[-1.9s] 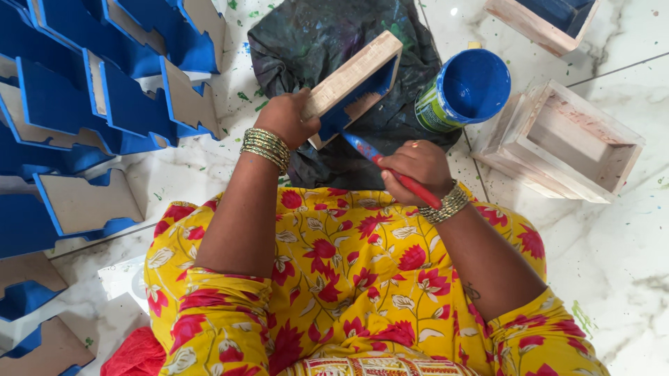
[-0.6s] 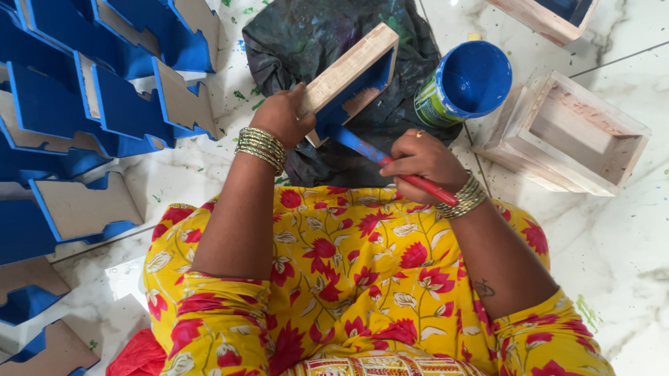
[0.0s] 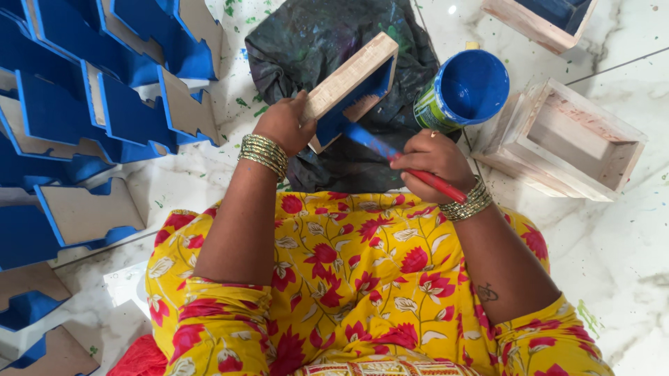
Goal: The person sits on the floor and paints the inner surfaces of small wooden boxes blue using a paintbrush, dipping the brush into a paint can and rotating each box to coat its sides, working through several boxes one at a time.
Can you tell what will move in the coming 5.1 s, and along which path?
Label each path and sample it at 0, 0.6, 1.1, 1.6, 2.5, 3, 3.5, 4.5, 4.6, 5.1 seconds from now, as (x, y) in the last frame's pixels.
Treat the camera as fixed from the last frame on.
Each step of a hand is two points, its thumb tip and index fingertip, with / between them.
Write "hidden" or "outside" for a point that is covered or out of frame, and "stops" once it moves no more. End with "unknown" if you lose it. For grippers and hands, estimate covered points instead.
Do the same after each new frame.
red-handled paintbrush: (400, 162) (402, 133) (401, 140) (402, 140) (409, 145) (406, 164) (398, 158) (406, 150) (414, 143) (406, 132)
right hand: (402, 175)/(394, 167) (400, 145)/(396, 136) (398, 148)/(395, 139) (395, 143)/(397, 135) (406, 143)/(405, 136) (400, 166)/(395, 158) (400, 171)/(389, 158) (403, 164)/(395, 148) (409, 153)/(404, 139) (402, 133)/(403, 124)

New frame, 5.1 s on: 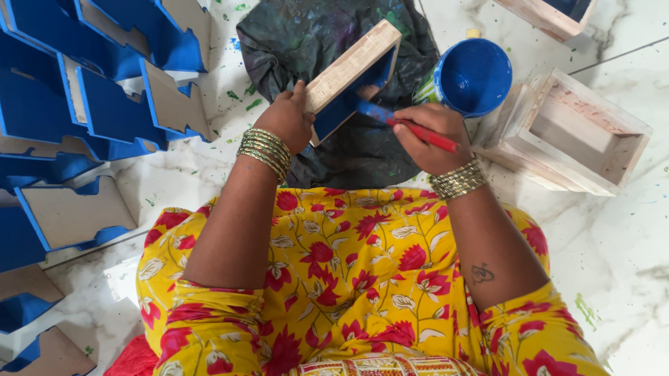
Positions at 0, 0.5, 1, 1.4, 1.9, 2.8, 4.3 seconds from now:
red-handled paintbrush: (405, 124) (401, 127) (411, 130) (414, 126) (439, 130) (568, 104) (433, 125)
right hand: (400, 126)/(401, 116) (395, 128)/(398, 120) (406, 129)/(406, 123) (408, 124)/(409, 119) (436, 126)/(435, 123) (593, 100)/(585, 102) (436, 122)/(436, 117)

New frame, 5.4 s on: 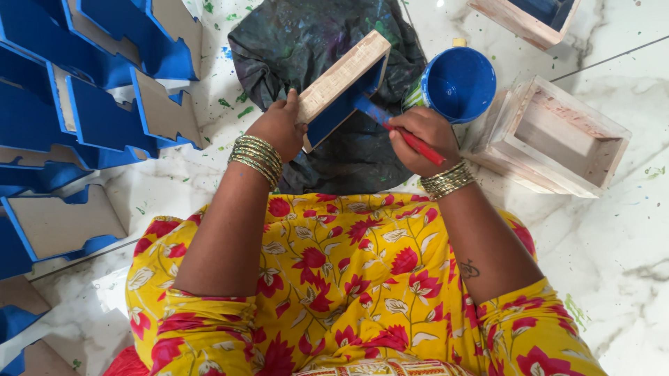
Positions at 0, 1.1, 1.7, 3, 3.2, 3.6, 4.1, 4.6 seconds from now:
red-handled paintbrush: (398, 129) (416, 128) (415, 128) (408, 137) (402, 131) (409, 127) (398, 125) (398, 125)
left hand: (304, 127)/(291, 87) (304, 127)/(291, 87) (305, 132)/(295, 88) (297, 110)/(289, 77) stops
right hand: (394, 133)/(393, 125) (413, 121)/(412, 119) (413, 123)/(413, 121) (404, 134)/(404, 125) (401, 134)/(402, 125) (405, 124)/(405, 118) (400, 125)/(402, 119) (391, 134)/(398, 119)

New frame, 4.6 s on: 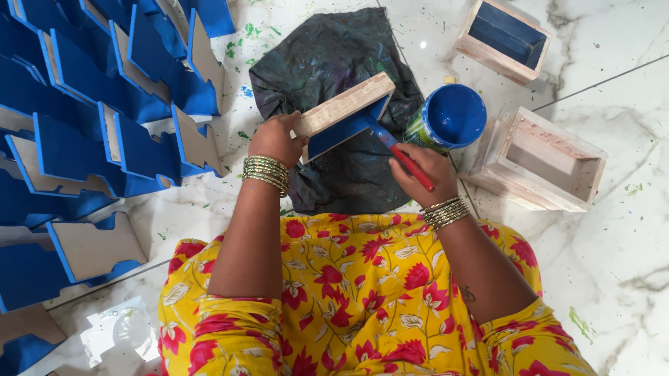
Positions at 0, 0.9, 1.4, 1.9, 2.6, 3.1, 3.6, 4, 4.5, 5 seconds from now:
red-handled paintbrush: (398, 153) (397, 153) (404, 155) (408, 152) (392, 170) (399, 166) (405, 146) (401, 147) (399, 151) (386, 168)
right hand: (392, 161)/(398, 147) (392, 159)/(397, 147) (399, 159)/(404, 149) (405, 155)/(408, 147) (385, 173)/(385, 161) (390, 167)/(391, 156) (404, 145)/(407, 140) (397, 145)/(399, 141) (393, 150)/(394, 142) (380, 172)/(381, 162)

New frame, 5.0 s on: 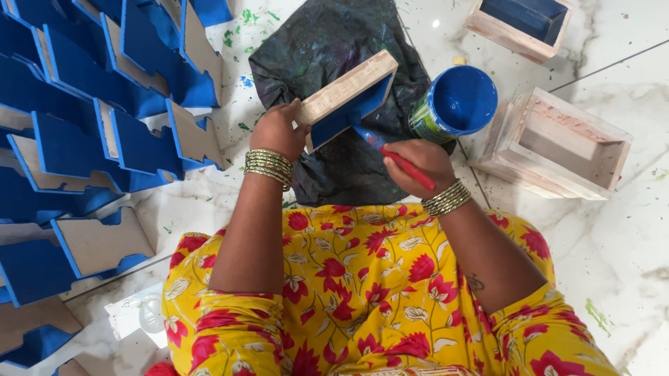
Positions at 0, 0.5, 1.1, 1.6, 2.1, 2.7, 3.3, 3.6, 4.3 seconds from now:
small wooden box with blue interior: (348, 99) (345, 97) (332, 93) (335, 91) (351, 113) stops
red-handled paintbrush: (392, 157) (389, 157) (443, 120) (438, 136) (421, 150) (399, 149) (400, 148) (402, 154) (401, 156)
left hand: (308, 129)/(299, 100) (304, 124)/(294, 93) (294, 98)/(293, 79) (309, 95)/(291, 65) (343, 120)/(330, 81) stops
right hand: (386, 161)/(387, 150) (379, 160)/(379, 148) (459, 129)/(459, 117) (441, 139)/(442, 129) (414, 142)/(412, 141) (393, 139)/(397, 147) (392, 141)/(397, 145) (389, 144)/(393, 147) (386, 149)/(389, 148)

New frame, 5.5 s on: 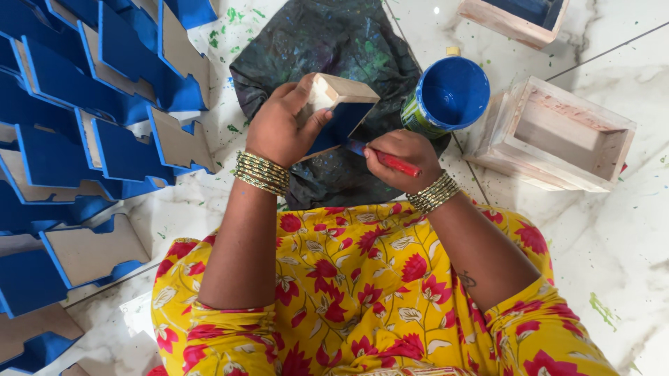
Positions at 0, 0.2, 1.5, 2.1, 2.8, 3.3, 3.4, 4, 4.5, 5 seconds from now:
small wooden box with blue interior: (338, 112) (336, 111) (315, 73) outside outside outside outside (362, 3) (388, 46) (325, 5)
red-handled paintbrush: (382, 159) (391, 156) (472, 154) (497, 151) (415, 122) (418, 122) (422, 101) (412, 157) (458, 209) (521, 155)
left hand: (329, 115)/(313, 75) (327, 115)/(310, 73) (279, 82)/(273, 54) (256, 68)/(239, 28) (290, 91)/(261, 50) (302, 87)/(267, 42) (307, 91)/(275, 47) (299, 99)/(274, 53) (311, 117)/(289, 58) (277, 81)/(246, 34)
right hand: (369, 154)/(374, 152) (375, 149)/(379, 148) (513, 140)/(501, 143) (555, 137)/(522, 139) (415, 166)/(433, 147) (415, 159)/(430, 135) (414, 135)/(428, 111) (410, 185)/(417, 162) (454, 229)/(443, 198) (548, 166)/(539, 150)

